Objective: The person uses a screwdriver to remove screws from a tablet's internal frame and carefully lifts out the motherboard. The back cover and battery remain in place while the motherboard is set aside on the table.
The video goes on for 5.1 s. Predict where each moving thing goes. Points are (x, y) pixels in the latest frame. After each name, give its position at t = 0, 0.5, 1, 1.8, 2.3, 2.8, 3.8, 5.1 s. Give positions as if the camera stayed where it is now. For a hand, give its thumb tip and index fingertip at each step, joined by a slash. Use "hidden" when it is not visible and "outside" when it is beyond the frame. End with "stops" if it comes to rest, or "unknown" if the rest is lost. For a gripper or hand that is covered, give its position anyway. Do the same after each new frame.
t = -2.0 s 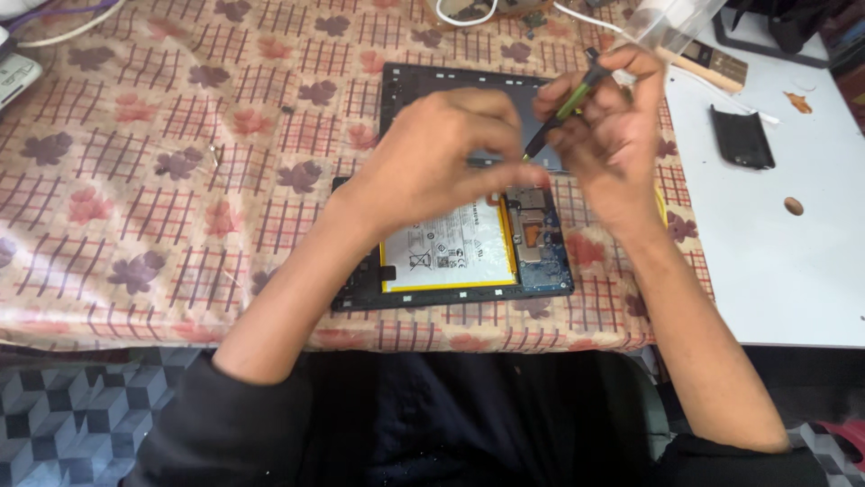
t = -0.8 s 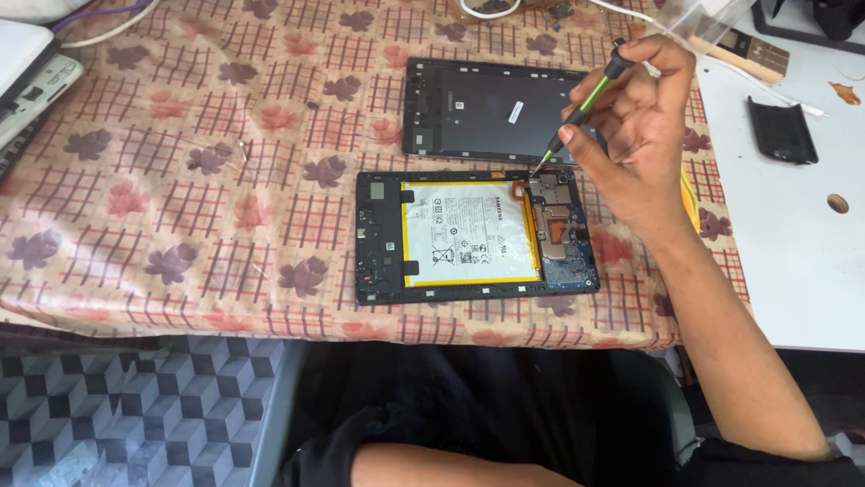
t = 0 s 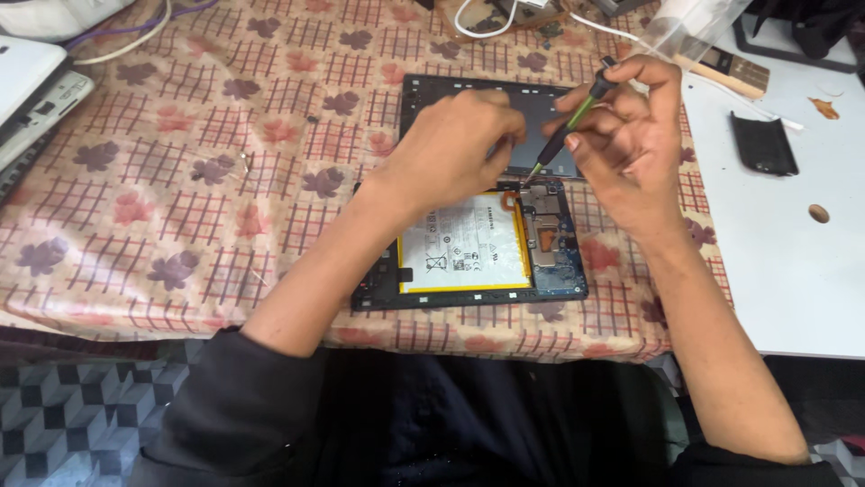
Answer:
green and black screwdriver: (572, 123) (565, 119) (565, 119) (588, 118) (608, 107) (583, 127) (571, 129) (580, 124)
left hand: (504, 148)/(516, 142) (504, 179)/(513, 174) (509, 182)/(513, 177) (516, 183)/(515, 182) (506, 164)/(509, 160) (482, 139)/(493, 130) (517, 188)/(517, 175) (517, 194)/(523, 187)
right hand: (556, 135)/(610, 80) (551, 126)/(606, 70) (554, 130)/(606, 72) (579, 117)/(640, 69) (587, 108)/(659, 57) (569, 129)/(625, 83) (563, 135)/(608, 85) (567, 128)/(623, 74)

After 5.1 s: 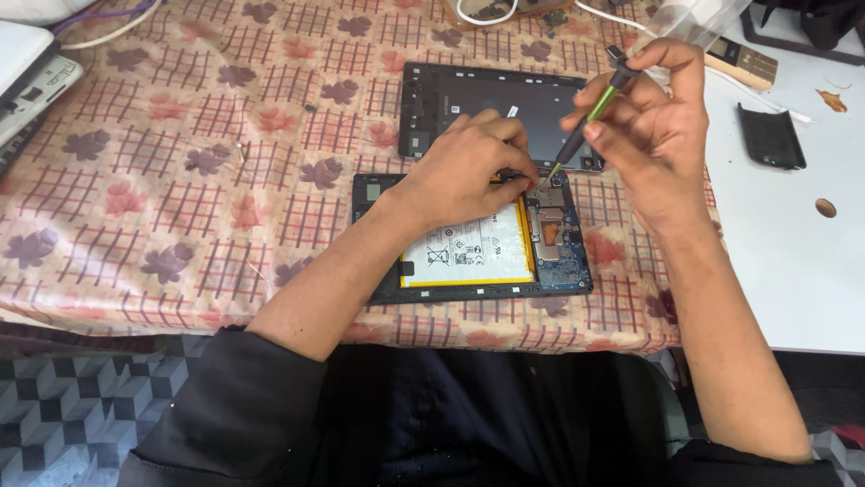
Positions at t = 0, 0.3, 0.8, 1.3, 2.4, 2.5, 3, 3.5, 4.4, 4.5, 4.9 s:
green and black screwdriver: (589, 120) (587, 120) (587, 122) (594, 122) (592, 120) (593, 120) (601, 120) (581, 139) (577, 138) stops
left hand: (523, 192)/(528, 185) (522, 192)/(527, 186) (522, 194)/(528, 187) (523, 192)/(526, 184) (534, 200)/(534, 189) (539, 201)/(536, 189) (500, 135)/(520, 119) (486, 124)/(525, 77) (493, 133)/(528, 90) stops
right hand: (575, 125)/(634, 69) (577, 127)/(633, 72) (565, 136)/(624, 70) (581, 122)/(642, 67) (590, 121)/(643, 70) (590, 120)/(647, 69) (597, 118)/(661, 69) (575, 146)/(626, 96) (569, 142)/(617, 94) (568, 143)/(618, 93) (558, 145)/(617, 89)

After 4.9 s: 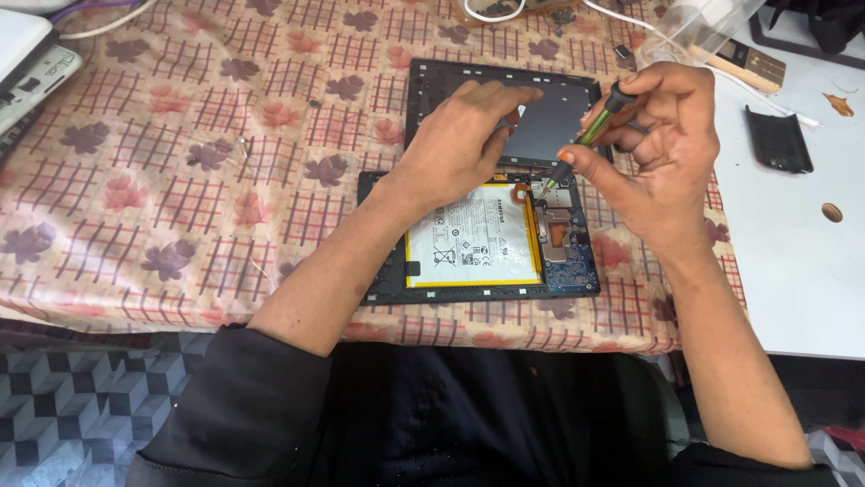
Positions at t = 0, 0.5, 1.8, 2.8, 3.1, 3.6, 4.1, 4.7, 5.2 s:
green and black screwdriver: (584, 139) (581, 142) (581, 141) (578, 143) (577, 138) (582, 136) (616, 121) (612, 131) (611, 132)
left hand: (500, 132)/(536, 91) (530, 180)/(539, 162) (526, 195)/(531, 192) (526, 198)/(530, 193) (525, 198)/(529, 193) (527, 201)/(530, 192) (532, 202)/(532, 194) (541, 198)/(534, 189) (517, 150)/(517, 130)
right hand: (567, 144)/(629, 87) (585, 143)/(634, 91) (568, 164)/(623, 92) (570, 164)/(624, 93) (564, 160)/(620, 90) (571, 147)/(630, 85) (608, 128)/(678, 64) (604, 139)/(670, 74) (602, 140)/(666, 80)

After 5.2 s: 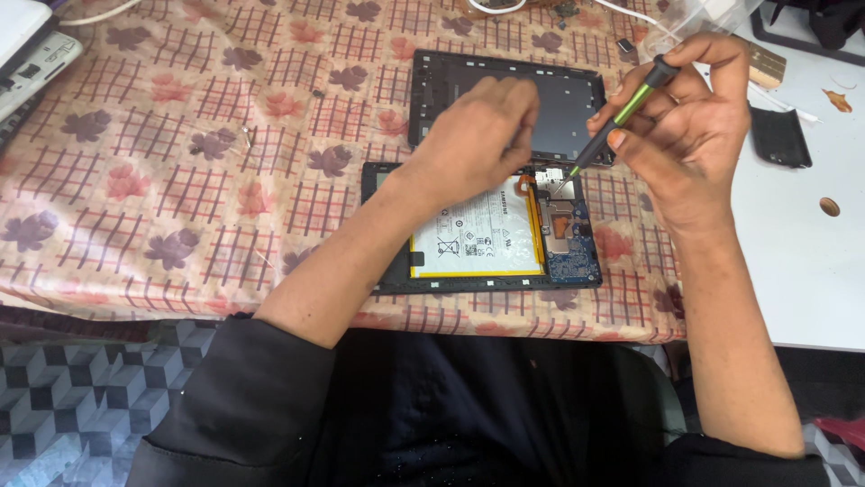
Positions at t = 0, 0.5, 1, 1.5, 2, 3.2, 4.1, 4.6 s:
green and black screwdriver: (616, 123) (612, 133) (603, 152) (592, 154) (590, 163) (589, 173) (589, 167) (588, 164)
left hand: (520, 141)/(521, 121) (506, 124)/(511, 114) (535, 188)/(538, 168) (535, 185)/(538, 170) (536, 186)/(540, 167) (535, 214)/(544, 204) (527, 221)/(542, 215) (528, 223)/(541, 216)
right hand: (607, 132)/(673, 71) (607, 139)/(661, 73) (599, 161)/(648, 97) (582, 171)/(630, 108) (569, 179)/(631, 110) (591, 185)/(634, 126) (585, 187)/(627, 113) (582, 184)/(624, 112)

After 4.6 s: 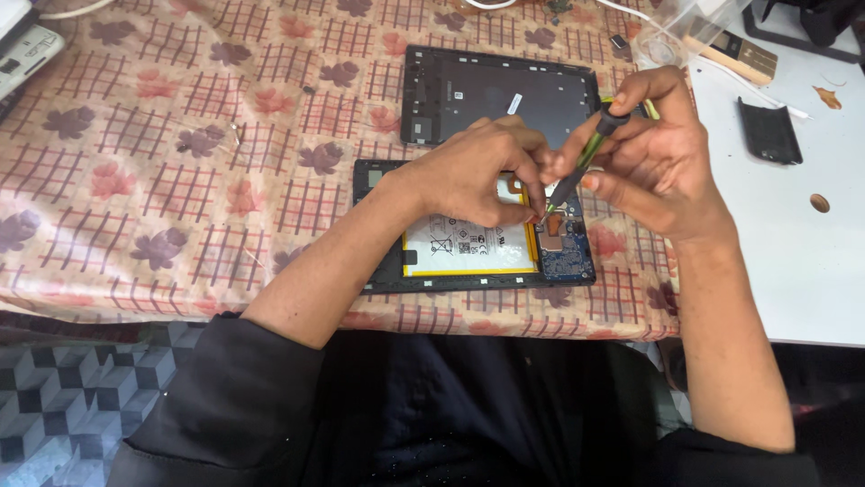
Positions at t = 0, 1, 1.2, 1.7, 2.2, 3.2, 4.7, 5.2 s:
green and black screwdriver: (581, 162) (606, 137) (613, 131) (654, 102) (645, 105) (677, 92) (622, 100) (626, 101)
left hand: (522, 222)/(535, 215) (533, 226)/(534, 220) (537, 228)/(535, 219) (515, 128)/(517, 122) (542, 201)/(540, 159) (507, 90)/(506, 84) (461, 106)/(458, 97) (536, 196)/(533, 171)
right hand: (576, 183)/(618, 110) (594, 154)/(652, 84) (603, 147)/(663, 68) (642, 112)/(740, 35) (631, 117)/(725, 40) (667, 95)/(761, 32) (604, 104)/(670, 55) (614, 104)/(680, 50)

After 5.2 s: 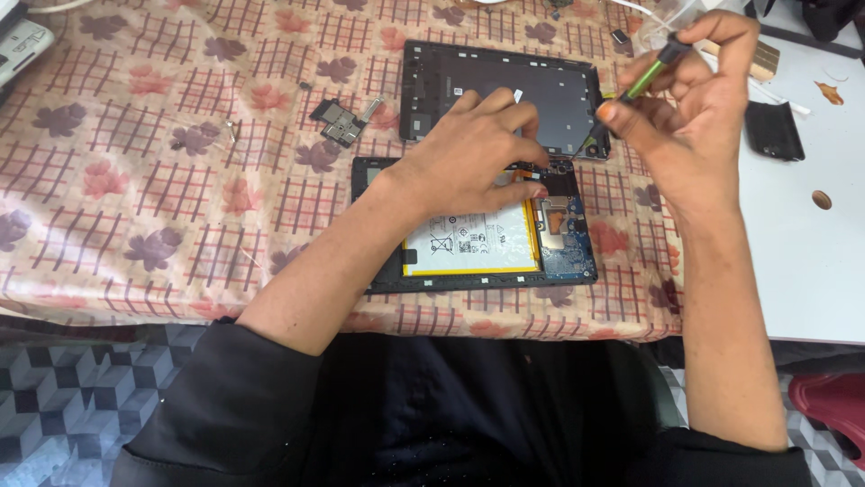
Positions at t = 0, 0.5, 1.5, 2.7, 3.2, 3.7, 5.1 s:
left hand: (536, 195)/(534, 170) (530, 179)/(528, 156) (533, 171)/(528, 153) (544, 165)/(557, 155) (553, 171)/(557, 161) (540, 152)/(541, 146) (530, 167)/(532, 158)
right hand: (616, 101)/(684, 47) (621, 106)/(686, 50) (612, 108)/(677, 49) (615, 107)/(676, 47) (625, 98)/(706, 35) (628, 105)/(697, 43) (621, 105)/(688, 49)

